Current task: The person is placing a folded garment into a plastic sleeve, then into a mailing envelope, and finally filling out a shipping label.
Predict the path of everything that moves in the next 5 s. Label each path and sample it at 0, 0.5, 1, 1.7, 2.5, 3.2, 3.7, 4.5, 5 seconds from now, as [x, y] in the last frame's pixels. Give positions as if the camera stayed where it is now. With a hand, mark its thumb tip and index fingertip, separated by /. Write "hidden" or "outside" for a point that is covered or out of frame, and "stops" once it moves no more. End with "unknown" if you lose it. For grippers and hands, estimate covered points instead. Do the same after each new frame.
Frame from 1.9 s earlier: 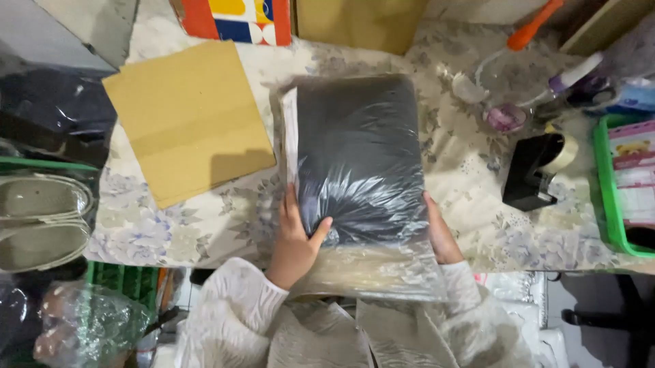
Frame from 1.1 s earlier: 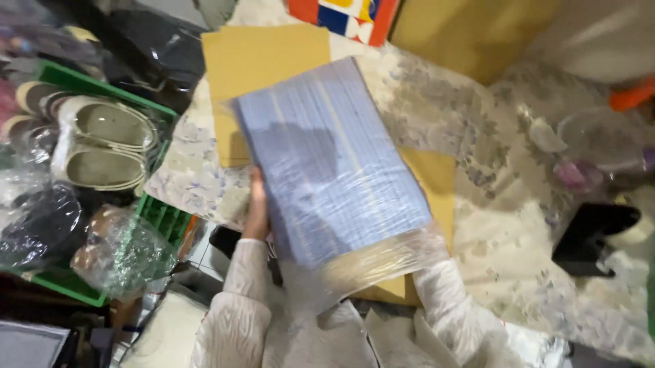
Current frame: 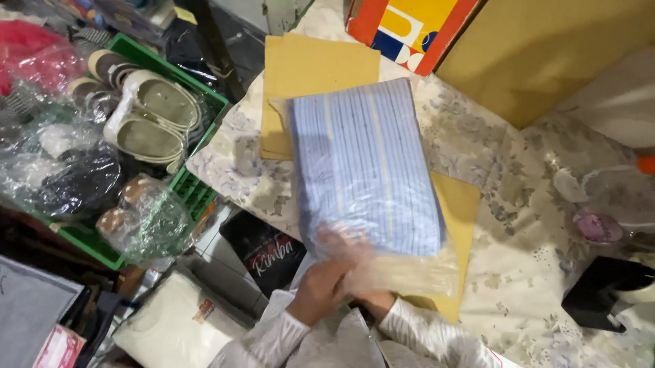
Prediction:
folded clothes in a clear plastic sleeve: [362, 174] [359, 161] [360, 165] [359, 172] [371, 220] [378, 258] [410, 188] [419, 173] [424, 174]
left hand: [354, 284]/[355, 269] [326, 295]/[357, 269] [426, 283]/[445, 256] [423, 151]/[424, 115] [316, 161]/[312, 163] [326, 308]/[299, 253] [334, 210]/[335, 203] [360, 151]/[349, 148] [312, 249]/[330, 229]
right hand: [357, 267]/[354, 244] [356, 261]/[322, 199] [385, 250]/[395, 217] [424, 275]/[432, 251] [454, 178]/[428, 192] [457, 291]/[431, 290] [530, 263]/[471, 228] [488, 194]/[492, 182] [450, 291]/[473, 271]

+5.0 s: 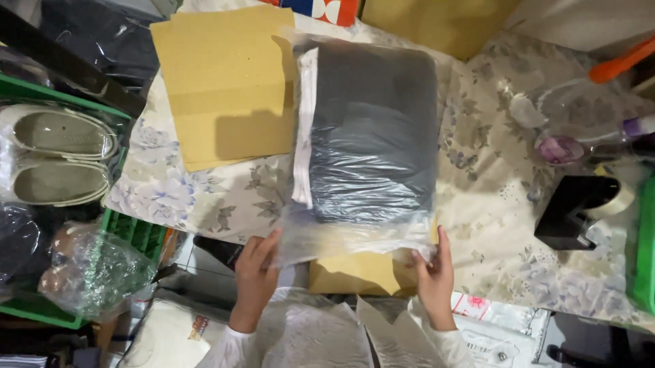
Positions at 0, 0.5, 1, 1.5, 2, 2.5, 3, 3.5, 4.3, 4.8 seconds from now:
left hand: [269, 254]/[279, 231] [259, 280]/[271, 262] [278, 224]/[305, 229] [274, 219]/[314, 245] [281, 248]/[298, 244] [283, 220]/[284, 210] [288, 233]/[294, 227] [288, 216]/[288, 209] [268, 241]/[272, 236] [275, 245]/[286, 236]
right hand: [421, 254]/[440, 227] [451, 299]/[440, 280] [564, 259]/[566, 216] [436, 241]/[443, 225] [434, 248]/[409, 242] [441, 214]/[438, 209] [451, 228]/[448, 221] [454, 207]/[449, 206] [455, 245]/[457, 237] [440, 256]/[438, 234]

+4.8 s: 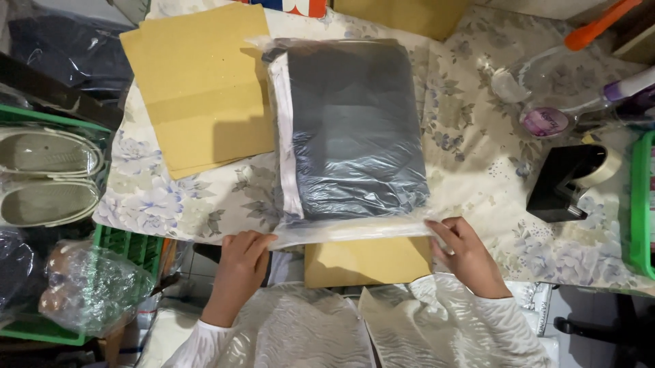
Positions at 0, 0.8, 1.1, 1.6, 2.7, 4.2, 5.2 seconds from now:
left hand: [266, 248]/[275, 238] [273, 242]/[278, 242] [270, 236]/[284, 229] [281, 231]/[278, 232] [356, 249]/[369, 236] [367, 223]/[366, 226] [366, 223]/[365, 225]
right hand: [432, 244]/[428, 222] [442, 227]/[429, 223] [437, 225]/[424, 215] [427, 221]/[423, 216] [436, 200]/[432, 198] [578, 197]/[572, 202] [394, 234]/[392, 225]

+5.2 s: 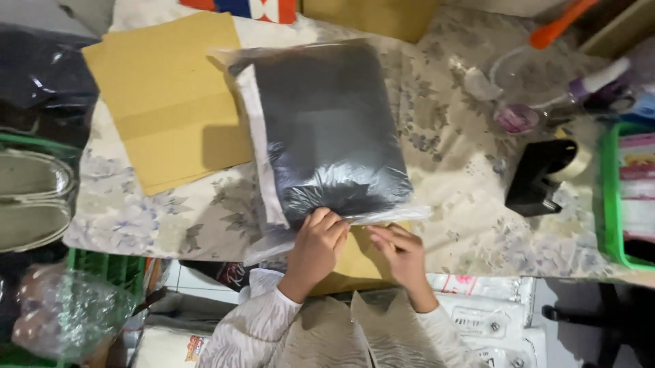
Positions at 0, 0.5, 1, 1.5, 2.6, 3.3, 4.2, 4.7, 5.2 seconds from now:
left hand: [347, 228]/[346, 229] [346, 227]/[340, 235] [346, 227]/[345, 228] [347, 213]/[343, 219] [300, 235]/[290, 234] [285, 247]/[289, 246] [279, 242]/[286, 238] [262, 235]/[262, 221] [345, 224]/[347, 223]
right hand: [376, 237]/[373, 228] [357, 221]/[378, 200] [360, 218]/[360, 211] [355, 191]/[369, 183] [541, 219]/[557, 225] [311, 246]/[304, 240] [296, 237]/[298, 233] [488, 167]/[531, 185] [551, 194]/[550, 195]

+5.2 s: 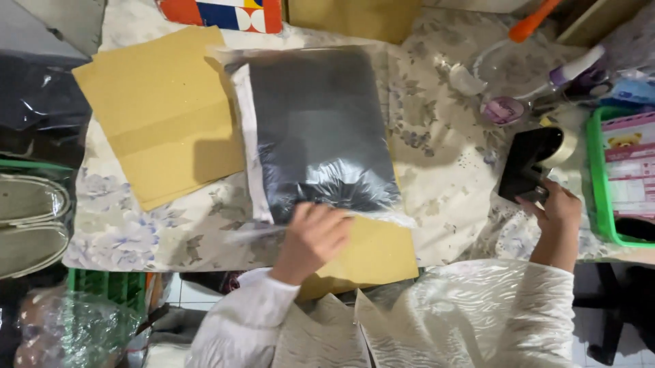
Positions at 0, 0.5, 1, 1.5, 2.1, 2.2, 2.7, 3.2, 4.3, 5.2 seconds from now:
left hand: [342, 225]/[345, 225] [366, 216]/[370, 218] [368, 217]/[373, 215] [371, 213]/[373, 213] [373, 210]/[373, 209] [373, 209]/[373, 210] [371, 210]/[372, 213] [366, 208]/[373, 205] [265, 243]/[258, 223] [288, 254]/[303, 246]
right hand: [540, 182]/[540, 183] [544, 223]/[560, 221] [400, 226]/[403, 223] [407, 211]/[426, 180] [396, 223]/[390, 217] [385, 220]/[382, 210] [381, 211]/[385, 202] [394, 193]/[414, 186] [423, 187]/[423, 179] [390, 191]/[376, 216]

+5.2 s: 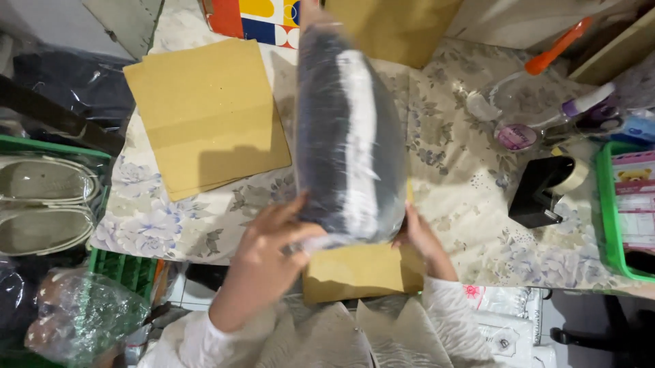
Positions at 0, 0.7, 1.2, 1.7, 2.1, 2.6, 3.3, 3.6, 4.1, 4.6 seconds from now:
folded clothes in a clear plastic sleeve: [350, 138] [410, 152] [411, 151] [405, 149] [424, 149] [430, 152] [422, 152] stops
left hand: [312, 247]/[327, 240] [414, 277]/[410, 245] [412, 287]/[412, 287] [406, 295]/[395, 291] [420, 284]/[414, 263] [418, 277]/[419, 241] [410, 273]/[415, 270] [407, 276]/[410, 270] [407, 272]/[408, 267] [412, 273]/[409, 269]
right hand: [406, 202]/[390, 226] [419, 279]/[421, 253] [434, 279]/[435, 269] [417, 286]/[410, 280] [439, 285]/[437, 281] [438, 294]/[441, 273] [435, 284]/[438, 268] [432, 281]/[430, 269] [440, 276]/[429, 262] [428, 278]/[431, 266]

